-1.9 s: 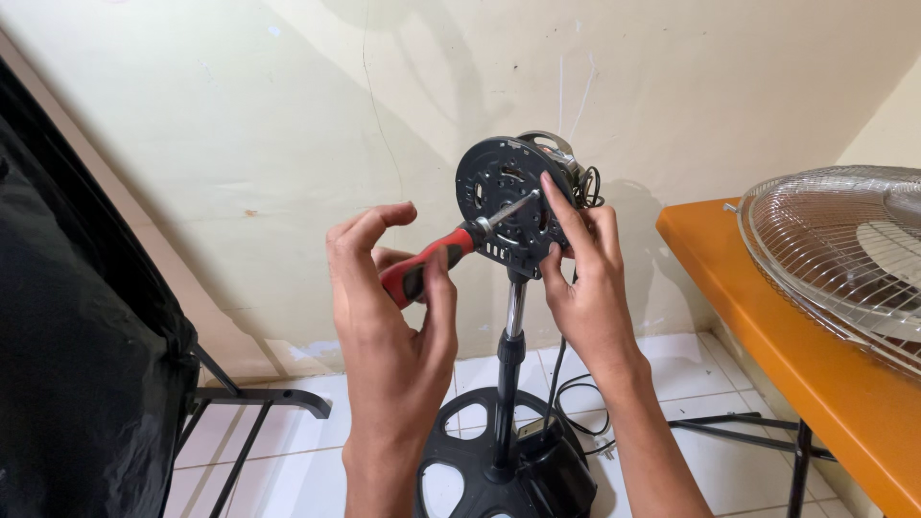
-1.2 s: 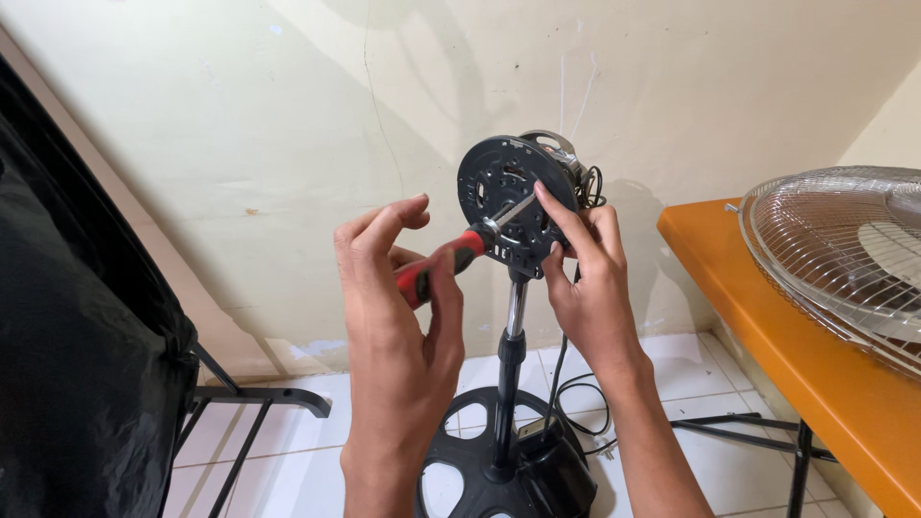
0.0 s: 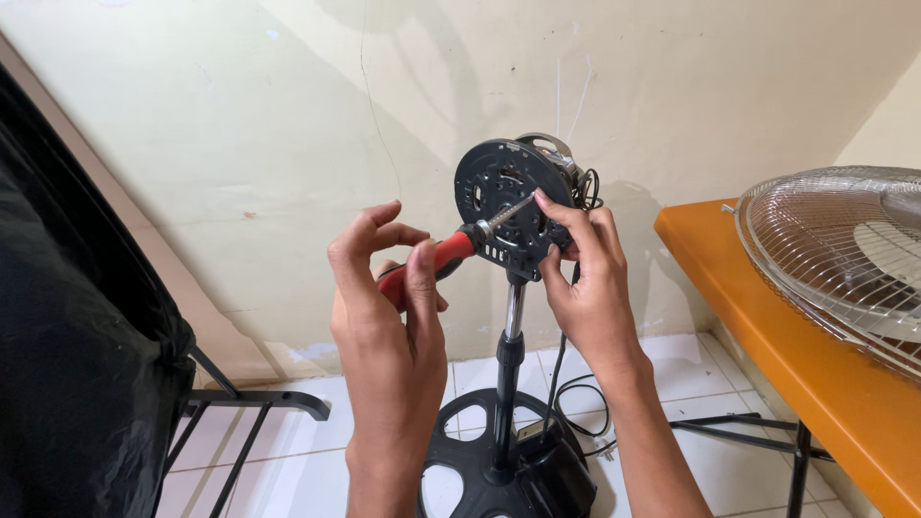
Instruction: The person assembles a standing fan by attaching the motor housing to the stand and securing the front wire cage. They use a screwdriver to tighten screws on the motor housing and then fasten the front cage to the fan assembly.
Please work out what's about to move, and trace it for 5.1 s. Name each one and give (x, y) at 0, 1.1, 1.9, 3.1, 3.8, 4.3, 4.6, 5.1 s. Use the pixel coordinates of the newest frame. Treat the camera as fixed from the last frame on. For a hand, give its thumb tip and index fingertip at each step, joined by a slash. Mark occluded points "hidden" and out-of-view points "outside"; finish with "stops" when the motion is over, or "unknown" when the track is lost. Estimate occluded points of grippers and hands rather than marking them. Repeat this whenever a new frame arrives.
red and black screwdriver: (458, 246) (464, 248) (484, 257) (467, 245) (459, 238) (448, 243) (455, 244) (455, 246)
left hand: (429, 256)/(389, 216) (463, 267)/(416, 213) (460, 258)/(414, 235) (459, 276)/(434, 240) (447, 268)/(391, 235) (393, 244)/(359, 234) (438, 273)/(387, 252) (421, 251)/(386, 240)
right hand: (551, 249)/(536, 192) (518, 253)/(511, 197) (521, 253)/(559, 180) (550, 247)/(533, 185) (550, 250)/(528, 190) (542, 251)/(535, 195) (539, 240)/(547, 187) (539, 249)/(540, 185)

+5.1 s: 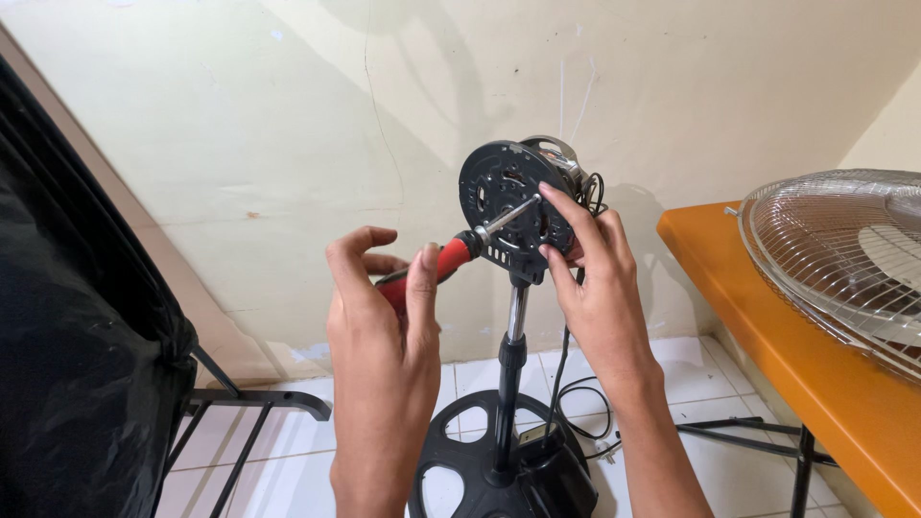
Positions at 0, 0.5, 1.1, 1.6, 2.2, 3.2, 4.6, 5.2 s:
red and black screwdriver: (458, 252) (478, 254) (475, 269) (479, 254) (503, 235) (468, 250) (478, 239) (466, 245)
left hand: (423, 256)/(388, 244) (475, 260)/(441, 238) (471, 282)/(458, 286) (487, 274)/(473, 238) (501, 264)/(510, 214) (489, 228)/(492, 243) (475, 244)/(501, 217) (475, 259)/(481, 232)
right hand: (543, 254)/(545, 188) (544, 252)/(569, 174) (548, 255)/(569, 183) (552, 255)/(574, 177) (561, 252)/(582, 174) (557, 252)/(575, 177) (560, 244)/(569, 188) (554, 251)/(562, 197)

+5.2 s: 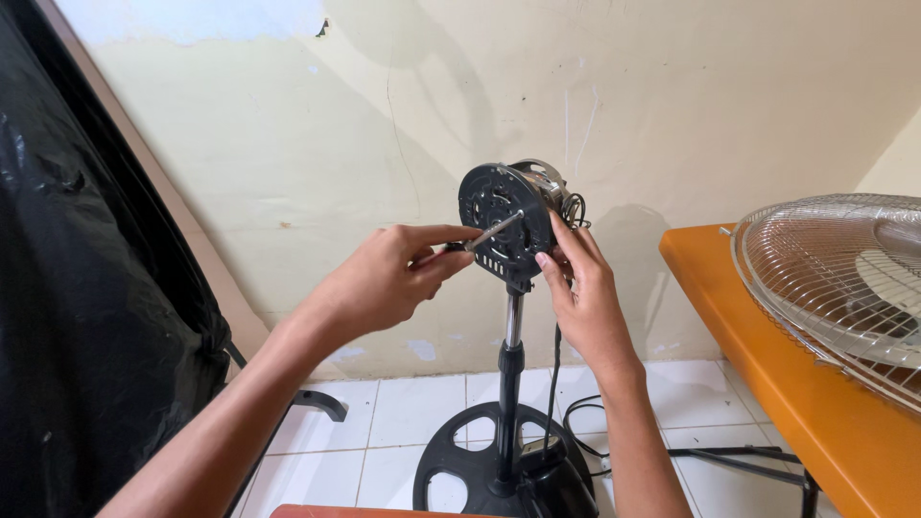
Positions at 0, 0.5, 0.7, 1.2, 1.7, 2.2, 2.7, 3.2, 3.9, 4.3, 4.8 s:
red and black screwdriver: (458, 250) (458, 251) (458, 256) (459, 245) (463, 252) (466, 248) (457, 251) (466, 249) (445, 242) (437, 222) (446, 235)
left hand: (464, 263)/(473, 240) (460, 267)/(469, 235) (467, 251)/(487, 235) (436, 262)/(484, 222) (479, 254)/(487, 235) (456, 267)/(505, 211) (464, 267)/(458, 263) (473, 262)/(491, 229) (454, 261)/(445, 226) (470, 240)/(457, 236) (472, 247)/(457, 255)
right hand: (540, 258)/(549, 210) (540, 261)/(549, 211) (537, 261)/(545, 211) (541, 257)/(549, 211) (544, 260)/(552, 208) (545, 257)/(554, 208) (540, 259)/(548, 208) (544, 260)/(554, 206) (570, 240)/(580, 206) (560, 252)/(571, 226) (555, 277)/(571, 232)

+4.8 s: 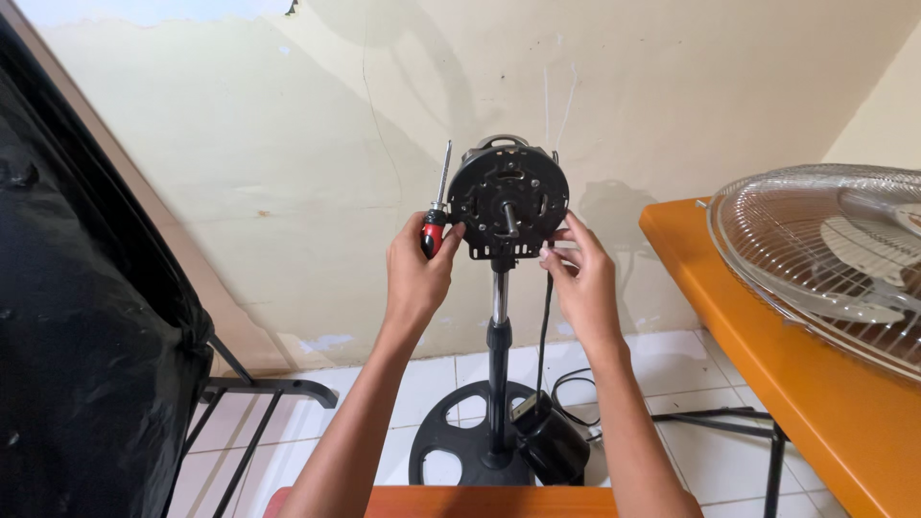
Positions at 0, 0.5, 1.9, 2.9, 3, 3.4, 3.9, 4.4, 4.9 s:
red and black screwdriver: (436, 213) (449, 319) (586, 323) (780, 277) (780, 273) (821, 276) (822, 270) (796, 285) (785, 314)
round wire fan cage with open center ring: (846, 240) (846, 240) (846, 240) (912, 252) (917, 256) outside outside (891, 262) outside
left hand: (462, 224)/(447, 233) (459, 326)/(457, 331) (617, 352)/(590, 317) (820, 336)/(786, 257) (834, 338)/(788, 253) (810, 279)/(816, 248) (776, 271)/(816, 228) (761, 286)/(804, 245) (744, 317)/(799, 250)
right hand: (542, 251)/(556, 207) (502, 384)/(499, 370) (698, 359)/(715, 308) (864, 370)/(906, 285) (875, 371)/(910, 289) (908, 330)/outside outside outside outside

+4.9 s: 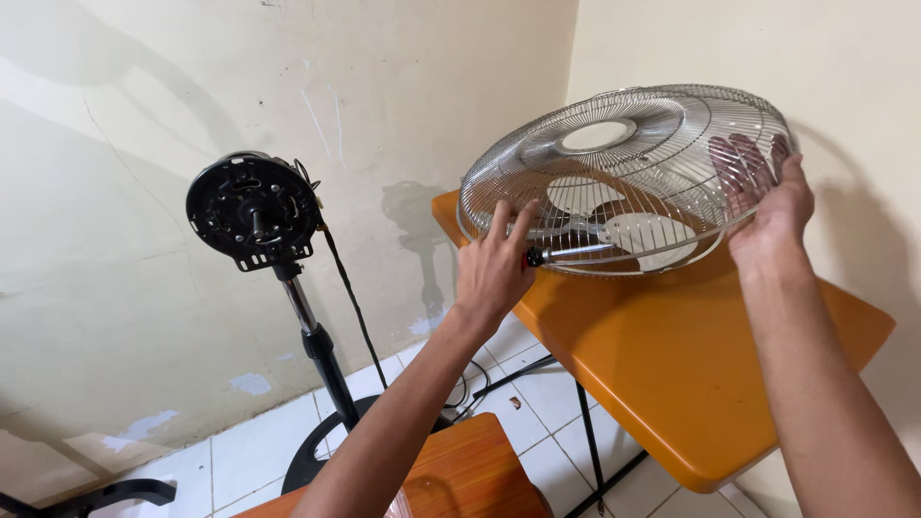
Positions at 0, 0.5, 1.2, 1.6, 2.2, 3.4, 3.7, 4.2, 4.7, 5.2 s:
red and black screwdriver: (544, 255) (480, 285) (34, 431) outside (100, 395) (114, 355) (84, 359) (55, 369) (57, 360) (38, 358)
round wire fan cage with open center ring: (622, 168) (575, 127) (241, 269) (184, 278) (287, 211) (309, 219) (295, 216) (283, 211) (287, 211) (278, 212)
left hand: (523, 266)/(534, 203) (479, 213)/(480, 176) (22, 350)/(1, 347) (12, 366)/(15, 370) (128, 335)/(132, 333) (154, 318)/(150, 317) (131, 315)/(127, 315) (110, 310)/(95, 310) (101, 312)/(90, 298) (75, 320)/(67, 322)
right hand: (801, 159)/(765, 139) (817, 49)/(775, 46) (401, 108)/(423, 82) (451, 253)/(472, 243) (469, 256)/(467, 249) (477, 247)/(480, 244) (493, 225)/(475, 237) (485, 232)/(466, 242) (483, 237)/(462, 246) (471, 242)/(454, 250)

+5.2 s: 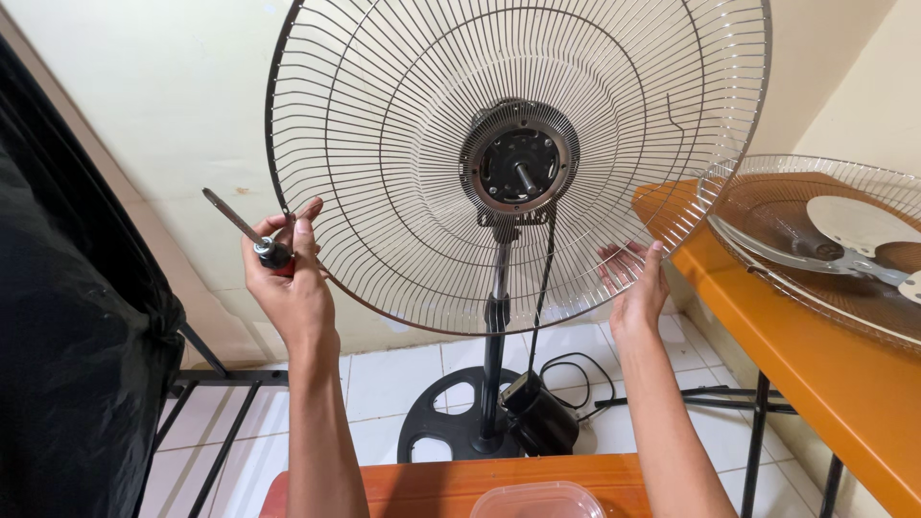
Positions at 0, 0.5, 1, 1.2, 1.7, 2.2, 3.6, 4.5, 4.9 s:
red and black screwdriver: (263, 246) (249, 254) (243, 252) (244, 254) (242, 255) (243, 255) (240, 256) (244, 261) (240, 265)
round wire fan cage with open center ring: (520, 158) (519, 157) (522, 155) (521, 155) (521, 156) (519, 157) (519, 156) (514, 165) (509, 183)
left hand: (299, 219)/(289, 219) (294, 218)/(293, 217) (294, 214)/(291, 208) (296, 217)/(294, 214) (294, 217)/(294, 214) (295, 217)/(295, 214) (295, 217)/(294, 212) (297, 226)/(298, 222) (291, 238)/(289, 238)
right hand: (662, 244)/(632, 246) (662, 244)/(630, 245) (661, 242)/(629, 244) (661, 242)/(629, 244) (661, 242)/(629, 244) (661, 242)/(630, 244) (660, 243)/(629, 245) (652, 248)/(623, 251) (634, 261)/(618, 258)

